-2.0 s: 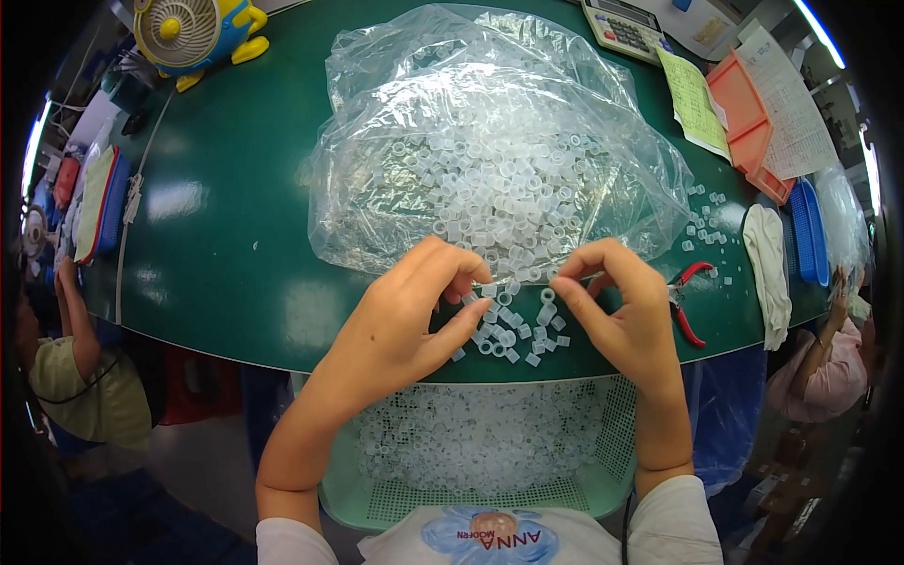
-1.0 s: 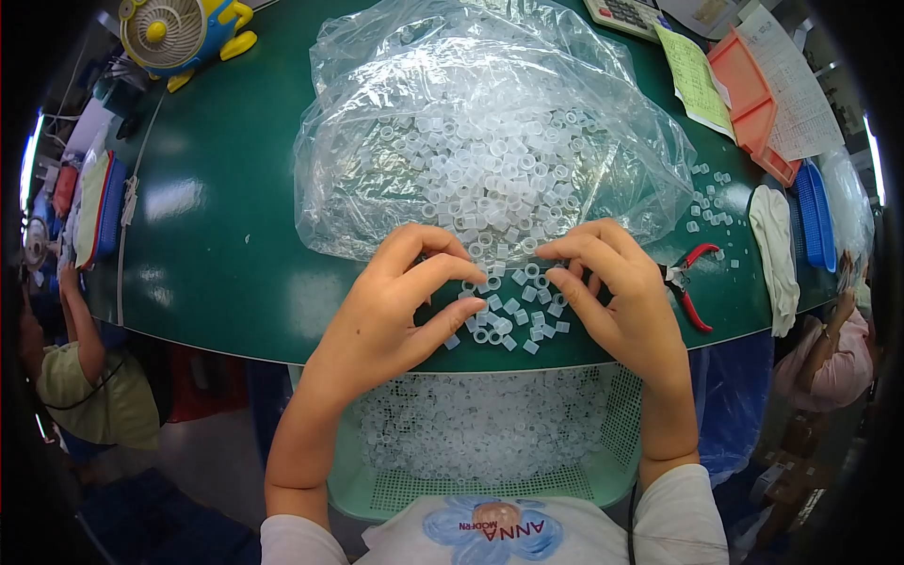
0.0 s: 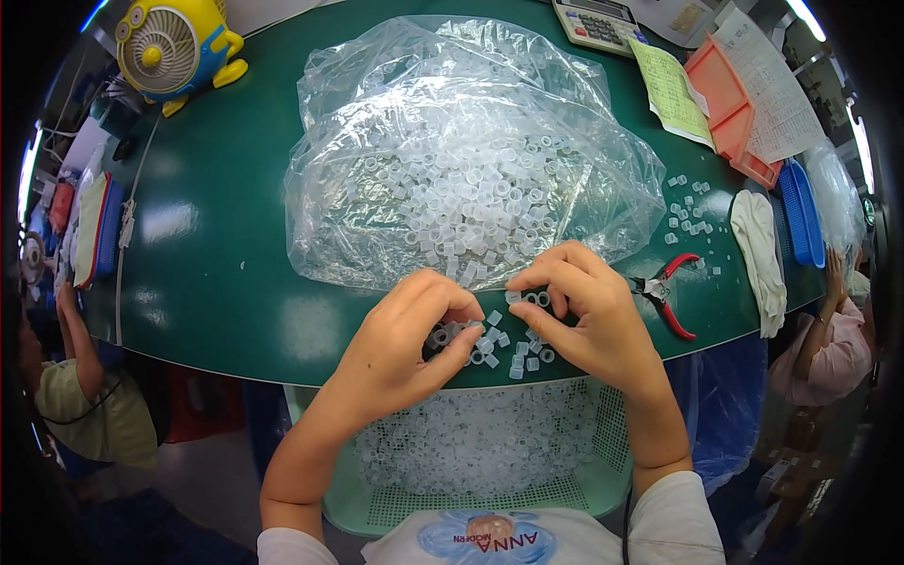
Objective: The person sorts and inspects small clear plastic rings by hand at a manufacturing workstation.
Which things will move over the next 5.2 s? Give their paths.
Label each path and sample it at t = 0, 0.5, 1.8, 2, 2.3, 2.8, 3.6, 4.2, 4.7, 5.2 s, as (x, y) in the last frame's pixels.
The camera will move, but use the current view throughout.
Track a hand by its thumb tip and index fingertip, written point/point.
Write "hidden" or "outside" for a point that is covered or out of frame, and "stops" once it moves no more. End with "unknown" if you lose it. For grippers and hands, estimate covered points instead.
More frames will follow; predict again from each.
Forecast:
left hand: (471, 335)/(469, 317) (457, 336)/(460, 315) (467, 305)/(476, 283) (470, 311)/(475, 290) (478, 305)/(481, 287) (435, 284)/(439, 270) (448, 303)/(453, 285) (445, 312)/(446, 292) (435, 292)/(444, 273) (456, 300)/(456, 271)
right hand: (516, 312)/(518, 288) (505, 306)/(505, 283) (537, 300)/(535, 276) (541, 295)/(541, 272) (530, 302)/(543, 269) (555, 265)/(555, 247) (516, 299)/(518, 278) (527, 294)/(525, 275) (517, 280)/(519, 264) (520, 280)/(522, 261)

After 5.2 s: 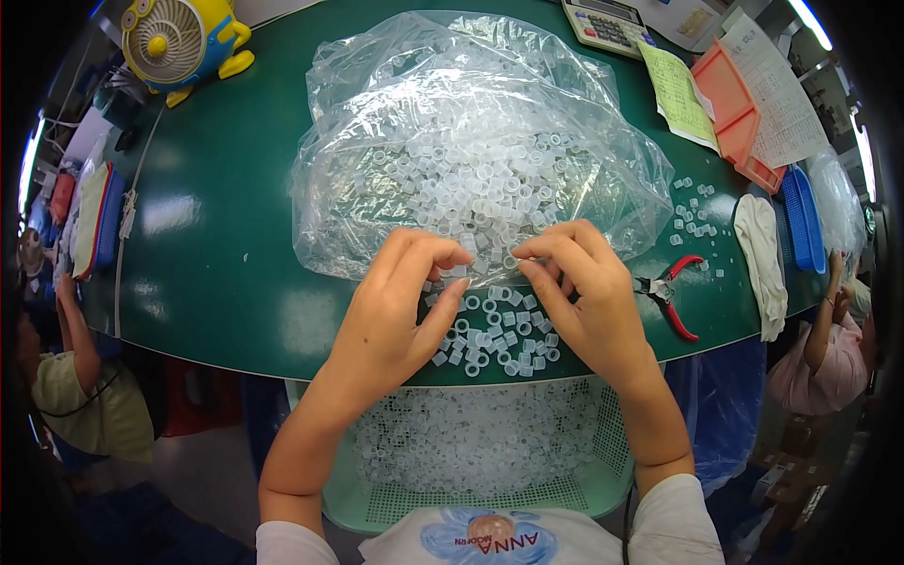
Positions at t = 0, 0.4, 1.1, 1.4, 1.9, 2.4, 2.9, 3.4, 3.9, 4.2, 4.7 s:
bunch of small clear plastic rings: (497, 336) (497, 336) (497, 336) (492, 341) (480, 357) (493, 391) hidden hidden hidden hidden hidden
left hand: (460, 296)/(460, 267) (451, 305)/(457, 281) (450, 318)/(456, 302) (451, 344)/(459, 322) (450, 370)/(459, 341) (468, 434)/(483, 403) (452, 419)/(468, 403) (457, 282)/(462, 242) (448, 314)/(448, 293) (440, 318)/(438, 295) (461, 292)/(459, 273)
right hand: (525, 278)/(527, 258) (524, 286)/(529, 265) (537, 305)/(532, 286) (515, 322)/(514, 299) (494, 365)/(497, 339) (488, 417)/(489, 390) (504, 449)/(486, 415) (510, 276)/(506, 236) (540, 302)/(540, 282) (518, 295)/(515, 275) (511, 293)/(514, 276)

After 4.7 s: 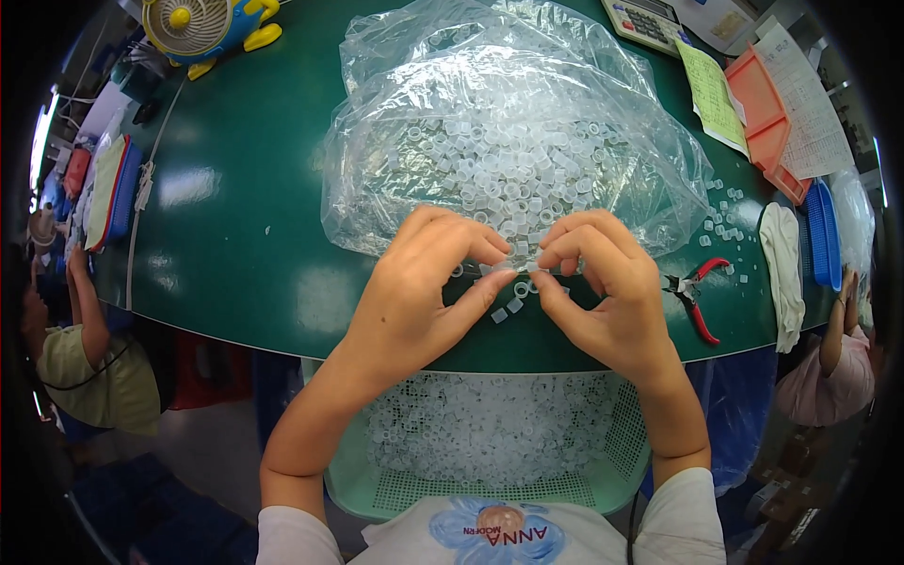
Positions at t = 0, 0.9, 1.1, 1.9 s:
small clear plastic ring: (531, 267) (557, 291) (556, 298) (547, 342)
small clear plastic ring: (508, 264) (497, 317) (517, 322) (523, 332)
left hand: (494, 277)/(495, 257) (482, 325)/(497, 308) (493, 330)/(506, 311) (479, 302)/(482, 286)
right hand: (544, 282)/(550, 264) (560, 317)/(567, 303) (570, 311)/(577, 298) (545, 282)/(548, 259)

